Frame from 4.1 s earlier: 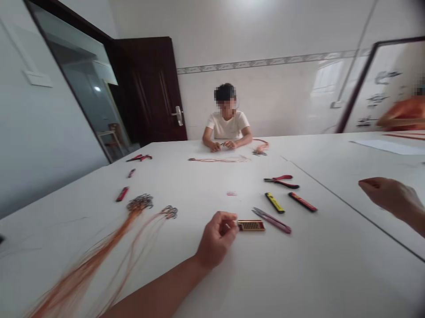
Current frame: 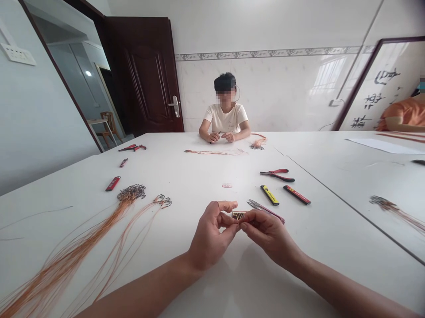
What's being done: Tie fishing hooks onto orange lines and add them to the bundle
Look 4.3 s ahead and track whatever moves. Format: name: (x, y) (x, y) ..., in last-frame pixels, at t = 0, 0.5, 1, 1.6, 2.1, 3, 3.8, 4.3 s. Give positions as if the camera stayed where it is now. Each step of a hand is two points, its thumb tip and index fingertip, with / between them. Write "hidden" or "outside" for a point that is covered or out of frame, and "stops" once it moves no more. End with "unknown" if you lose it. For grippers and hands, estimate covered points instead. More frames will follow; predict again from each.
gold and black striped lighter: (241, 216) (241, 216) (241, 217) (245, 216) (241, 218) (253, 223) (251, 225) (250, 225)
fishing hook with orange line: (239, 222) (241, 221) (240, 220) (236, 209) (229, 203) (236, 211) (238, 213) (238, 214)
left hand: (239, 225)/(234, 206) (241, 223)/(235, 205) (241, 224)/(235, 207) (233, 216)/(226, 203) (228, 210)/(218, 199) (235, 217)/(227, 203) stops
right hand: (243, 223)/(240, 225) (246, 224)/(246, 229) (246, 224)/(244, 229) (256, 212)/(256, 219) (255, 224)/(241, 222) (250, 207)/(251, 231) (250, 212)/(254, 235) (249, 214)/(252, 235)

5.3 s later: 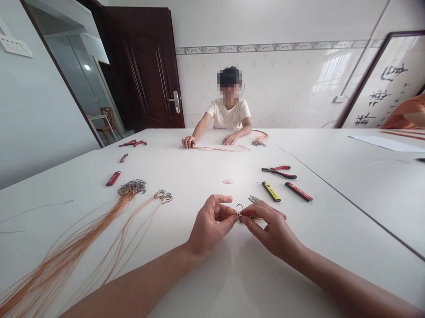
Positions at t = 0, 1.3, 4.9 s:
fishing hook with orange line: (239, 209) (240, 214) (369, 189)
left hand: (237, 216)/(232, 201) (239, 219)/(237, 205) (164, 197)/(172, 189)
right hand: (245, 217)/(243, 220) (245, 216)/(244, 220) (366, 189)/(374, 186)

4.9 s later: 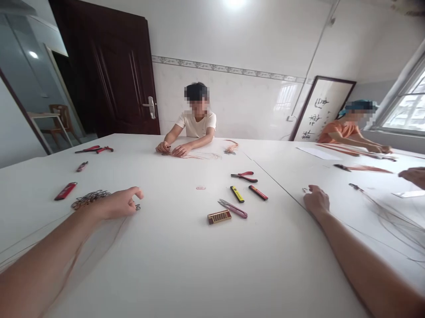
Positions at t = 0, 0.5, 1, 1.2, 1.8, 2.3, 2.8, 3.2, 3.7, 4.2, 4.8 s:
fishing hook with orange line: hidden (121, 183) (160, 178) (195, 190) (205, 217) (205, 219) (207, 226) (205, 222) (206, 215) (206, 218) (206, 219)
left hand: (130, 210)/(141, 200) (124, 189)/(123, 180) (156, 183)/(151, 171) (190, 197)/(184, 186) (203, 217)/(197, 211) (206, 220)/(199, 212) (207, 223)/(203, 216) (207, 222)/(202, 214) (205, 220)/(201, 215) (204, 222)/(201, 214) (204, 224)/(201, 214)

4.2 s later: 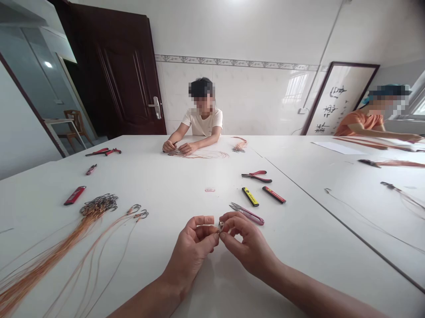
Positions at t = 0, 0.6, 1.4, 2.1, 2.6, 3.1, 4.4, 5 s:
gold and black striped lighter: hidden hidden hidden (226, 226) (240, 222) (241, 221) (236, 238) (236, 237)
fishing hook with orange line: (220, 226) (221, 228) (222, 227) (213, 215) (224, 229) stops
left hand: (218, 232)/(214, 222) (219, 234)/(215, 222) (219, 233)/(215, 223) (209, 220)/(204, 215) (220, 234)/(215, 226) (218, 230)/(213, 224) stops
right hand: (225, 235)/(224, 238) (227, 234)/(226, 238) (229, 233)/(226, 236) (236, 233)/(224, 227) (229, 223)/(230, 229) (231, 220)/(235, 230) (232, 222)/(233, 248) (233, 224)/(233, 248)

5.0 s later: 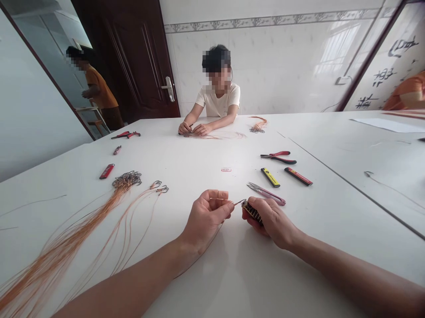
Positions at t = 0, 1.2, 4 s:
gold and black striped lighter: (252, 212) (243, 205) (257, 207)
right hand: (249, 200)/(248, 221) (240, 210)/(250, 211) (367, 156)/(372, 157)

